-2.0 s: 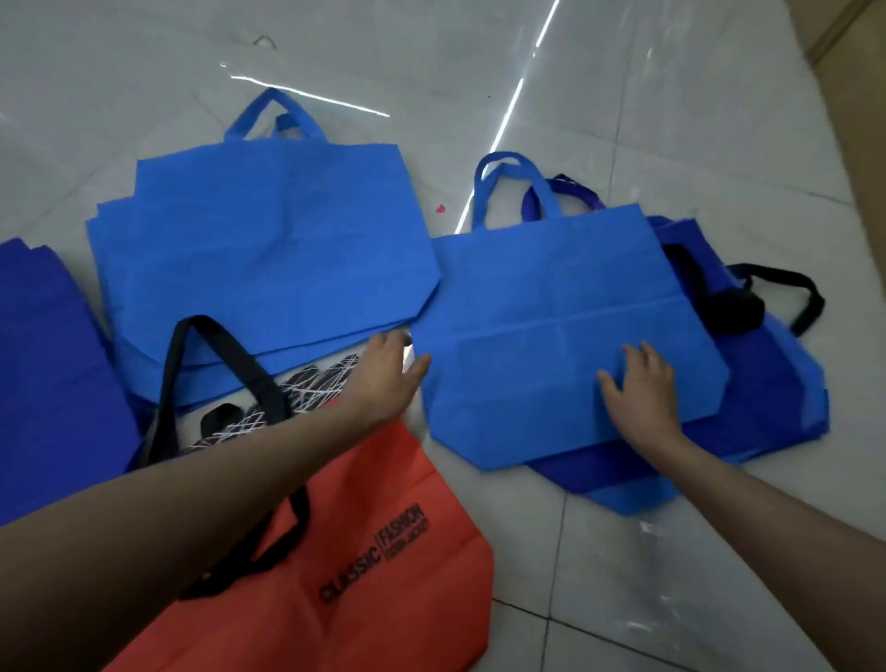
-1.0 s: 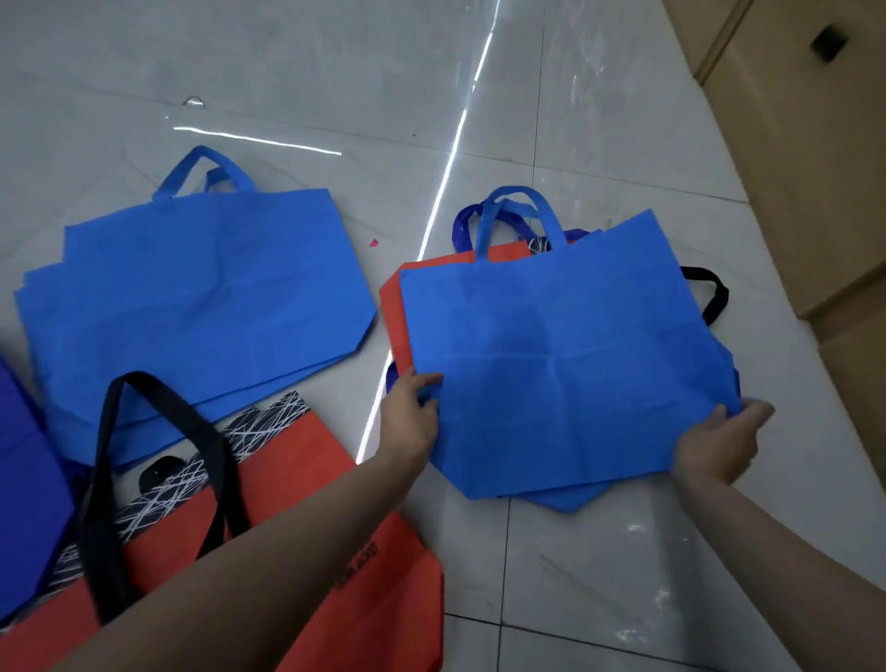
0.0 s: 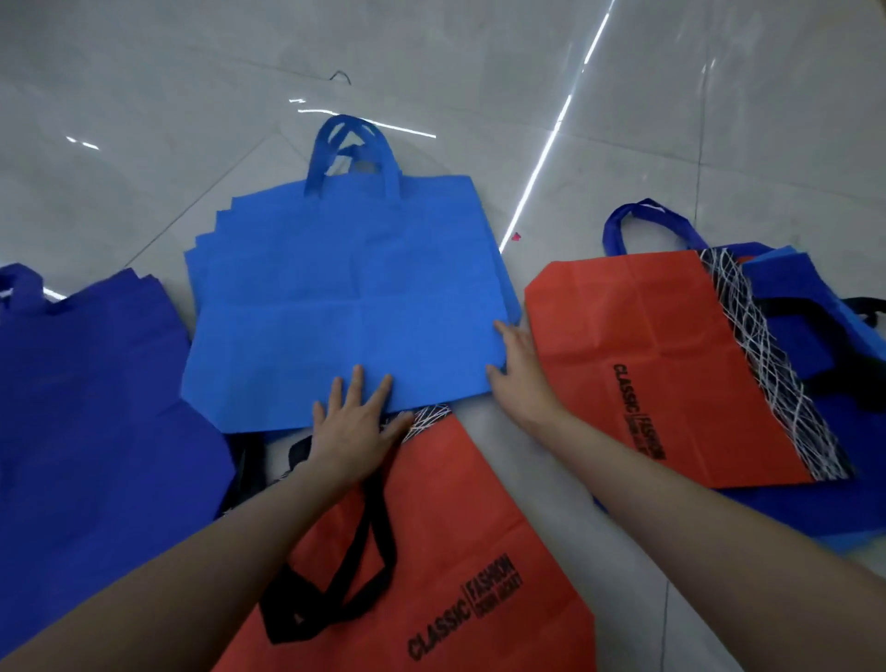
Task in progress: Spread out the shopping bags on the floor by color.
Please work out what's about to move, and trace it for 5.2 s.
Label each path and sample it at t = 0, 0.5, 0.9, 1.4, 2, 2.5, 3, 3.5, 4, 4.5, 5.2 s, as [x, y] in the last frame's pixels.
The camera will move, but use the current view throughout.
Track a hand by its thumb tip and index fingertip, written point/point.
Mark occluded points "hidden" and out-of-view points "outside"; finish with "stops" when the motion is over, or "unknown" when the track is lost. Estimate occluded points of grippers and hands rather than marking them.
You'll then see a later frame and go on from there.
light blue shopping bag: [346, 302] [353, 281] [343, 280] stops
red shopping bag with black handles: [671, 367] [677, 374] [663, 359] [466, 513] [456, 562] [476, 611] outside outside stops
dark blue shopping bag: [831, 402] [831, 402] [831, 402] [831, 402] [831, 402] [831, 402] [831, 402] [735, 397] [574, 475] [461, 494] [269, 447]
left hand: [411, 411]/[389, 368] [420, 366]/[407, 334] [441, 403]/[428, 370] [405, 533]/[392, 458] [359, 496]/[327, 457] [330, 466]/[319, 462] [391, 566]/[397, 508] [463, 554]/[462, 498] [440, 476]/[433, 441] [310, 425]/[295, 426] [30, 517]/[18, 499]
right hand: [494, 367]/[499, 324] [554, 408]/[594, 379] [599, 415]/[575, 397] [530, 664]/[503, 624] [586, 493]/[592, 487] [621, 489]/[627, 483] [509, 471]/[527, 432] [623, 460]/[626, 465] [527, 410]/[512, 433] [608, 438]/[675, 433] [444, 310]/[452, 277]

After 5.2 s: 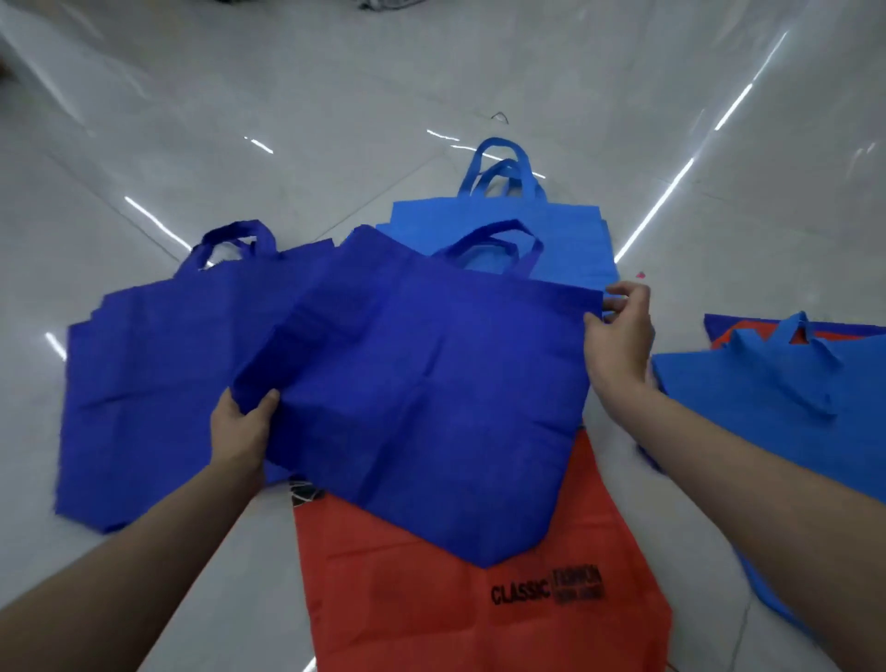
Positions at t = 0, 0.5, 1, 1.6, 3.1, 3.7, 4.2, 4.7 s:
dark blue shopping bag: [429, 388] [266, 390] [248, 372] [260, 354] stops
light blue shopping bag: [796, 423] [796, 423] [796, 423] [796, 423] [647, 419] [566, 331] [514, 279] [517, 280]
red shopping bag with black handles: [755, 330] [755, 330] [755, 330] [755, 330] [755, 330] [755, 330] [755, 330] [873, 448]
left hand: [273, 386]/[263, 374] [117, 450]/[25, 465] [286, 477]/[271, 422] [459, 452]/[471, 416] [491, 373]/[501, 363] [439, 319]/[424, 302] [497, 374]/[489, 343] [580, 396]/[568, 384]
right hand: [593, 315]/[606, 290] [350, 270]/[360, 238] [402, 505]/[402, 480] [541, 426]/[545, 406] [692, 438]/[723, 419] [700, 386]/[709, 390] [604, 321]/[624, 311] [715, 435]/[772, 415]

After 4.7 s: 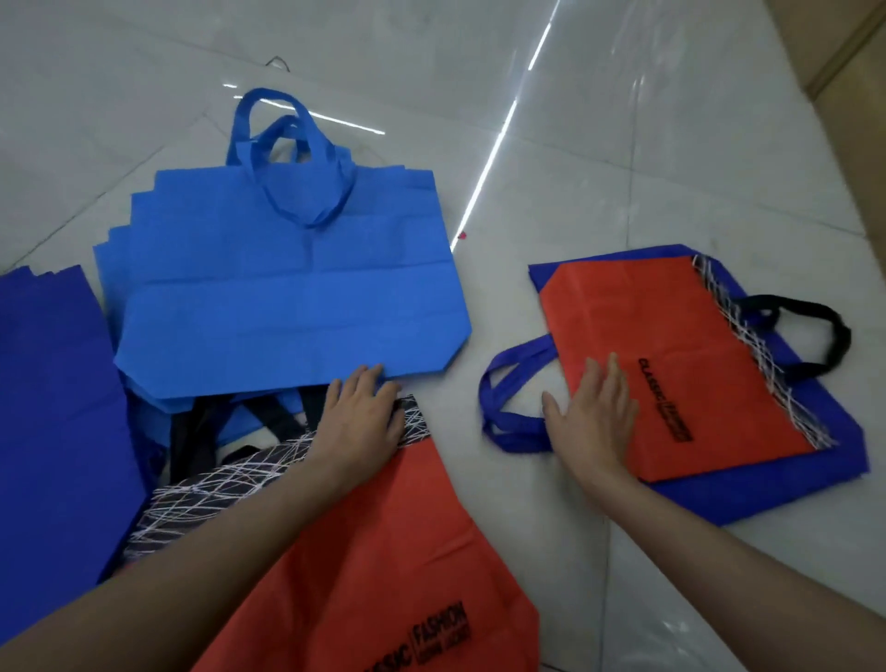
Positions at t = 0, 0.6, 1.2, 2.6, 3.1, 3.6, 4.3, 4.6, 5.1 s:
red shopping bag with black handles: [671, 367] [545, 367] [444, 491] [299, 641] outside stops
dark blue shopping bag: [761, 478] [761, 478] [761, 478] [727, 480] [515, 664] [399, 590] outside outside [56, 450]
left hand: [405, 399]/[395, 385] [450, 376]/[444, 387] [298, 635]/[301, 607] [408, 545]/[383, 468] [342, 502]/[328, 474] [247, 468]/[203, 466] outside outside [59, 608]/[4, 607]
right hand: [549, 394]/[592, 359] [535, 465]/[541, 477] [554, 459]/[568, 468] [590, 421]/[600, 428] [480, 409]/[484, 419] [545, 437]/[577, 424] [257, 314]/[264, 311] [25, 328]/[72, 307] [347, 423]/[355, 399]

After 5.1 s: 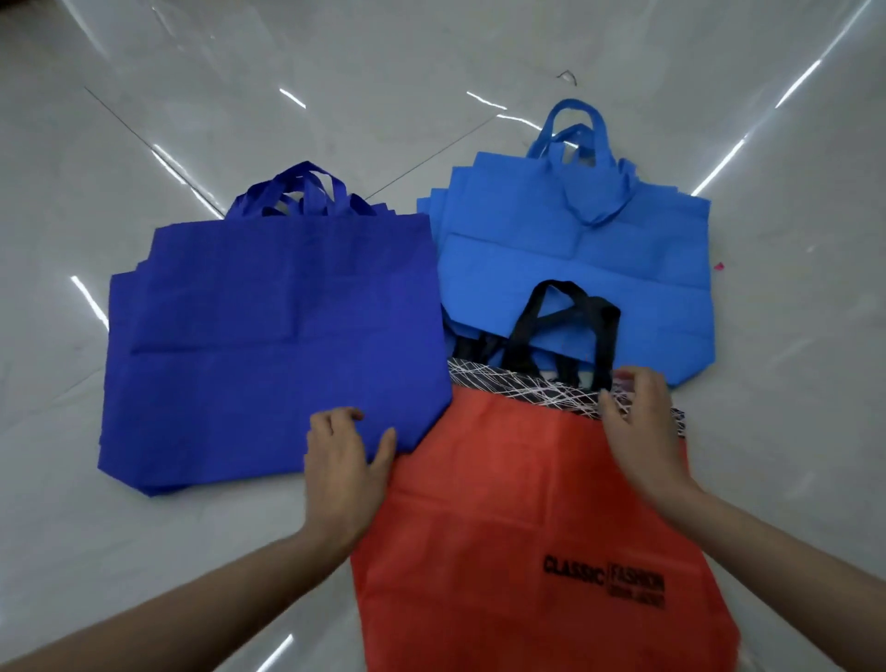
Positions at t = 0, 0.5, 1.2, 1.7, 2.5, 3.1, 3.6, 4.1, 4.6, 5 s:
stack of red shopping bags: [540, 527] [562, 562] [691, 614] [861, 646] outside outside outside outside outside outside
left hand: [388, 433]/[356, 417] [440, 492]/[369, 443] [574, 521]/[502, 446] [691, 479]/[604, 462] [723, 488]/[665, 425] [702, 493]/[630, 438] [711, 498]/[661, 457] [829, 585]/[798, 551] [773, 503]/[767, 477] [798, 531]/[807, 524]
right hand: [603, 391]/[613, 375] [624, 447]/[652, 415] [755, 537]/[783, 541] outside [779, 436]/[786, 398] outside outside outside [801, 586]/outside outside

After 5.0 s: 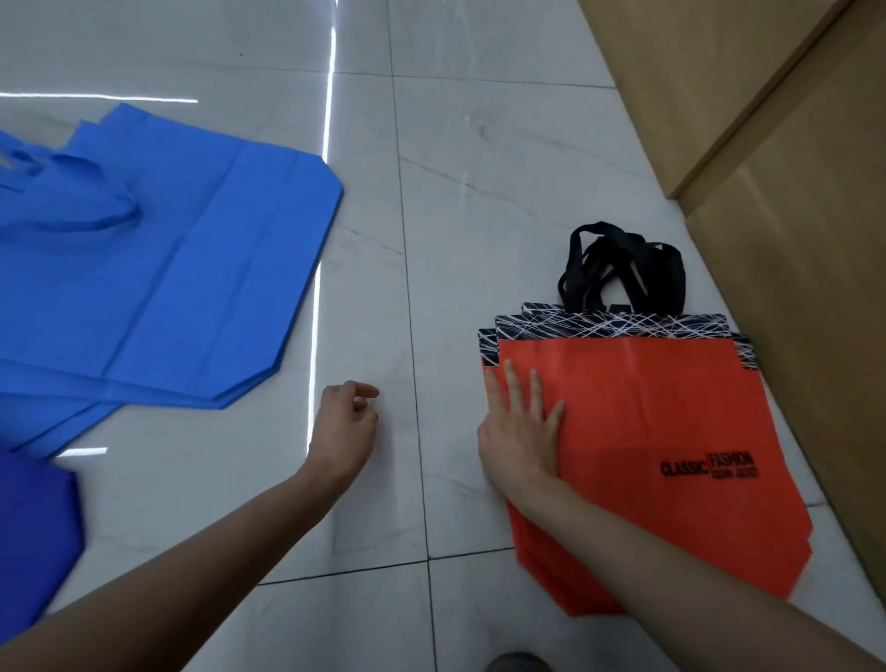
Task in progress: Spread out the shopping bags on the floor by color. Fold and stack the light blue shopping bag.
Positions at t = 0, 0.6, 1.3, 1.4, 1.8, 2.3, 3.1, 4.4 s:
stack of red shopping bags: [644, 457] [673, 445] [541, 426] stops
stack of light blue shopping bags: [145, 270] [145, 270] [126, 274] [126, 274] [110, 285] [139, 293] [147, 302] [277, 368]
left hand: [364, 401]/[375, 386] [407, 388]/[425, 383] [270, 362]/[219, 330] [252, 366]/[207, 338] [104, 426]/[70, 376] outside outside [34, 468]/outside
right hand: [487, 420]/[492, 368] [508, 349]/[530, 301] [310, 325]/[328, 292] [278, 316]/[303, 288] [201, 312]/[201, 316] [123, 363]/[108, 326] [147, 254]/[203, 208] [320, 340]/[372, 313]

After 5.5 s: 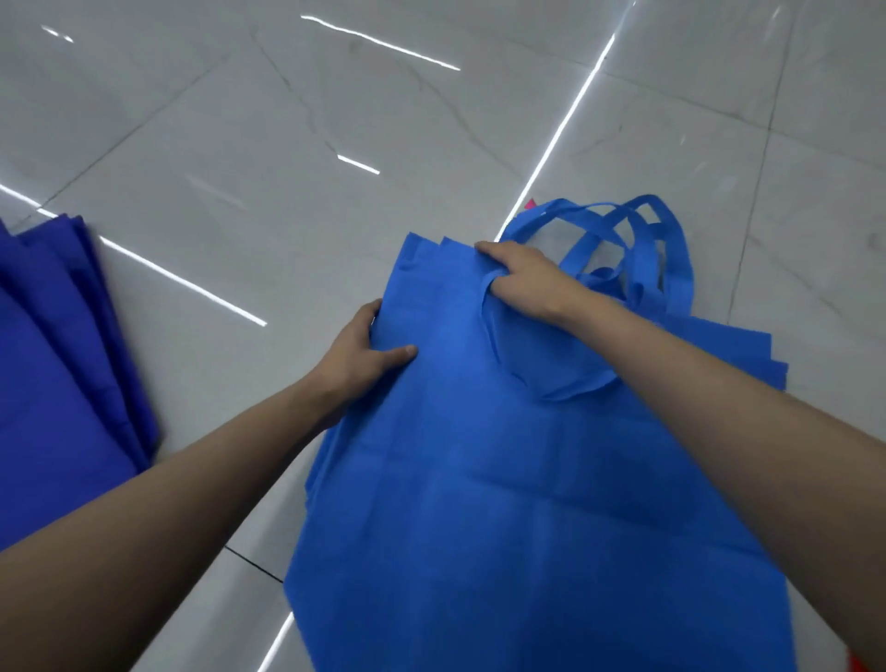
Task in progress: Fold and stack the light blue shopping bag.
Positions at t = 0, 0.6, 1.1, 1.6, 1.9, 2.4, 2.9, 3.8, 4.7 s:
stack of light blue shopping bags: [547, 478] [560, 506] [552, 495] [540, 492] [534, 484] [545, 473] [341, 382] stops
stack of dark blue shopping bags: [62, 374] [62, 374] [62, 374] [62, 374] [62, 374] [62, 374] [62, 374] outside outside
left hand: [415, 343]/[393, 299] [429, 396]/[366, 344] [477, 372]/[429, 306] outside/[601, 567] outside/[620, 621] outside/[614, 577] [308, 519]/[310, 466] outside outside
right hand: [499, 283]/[481, 274] [758, 377]/[804, 347] [745, 337]/[794, 312] [708, 331]/[695, 354] [711, 329]/[713, 362] [663, 380]/[703, 332] [432, 404]/[420, 386] [48, 393]/[128, 335] [84, 370]/[149, 349]

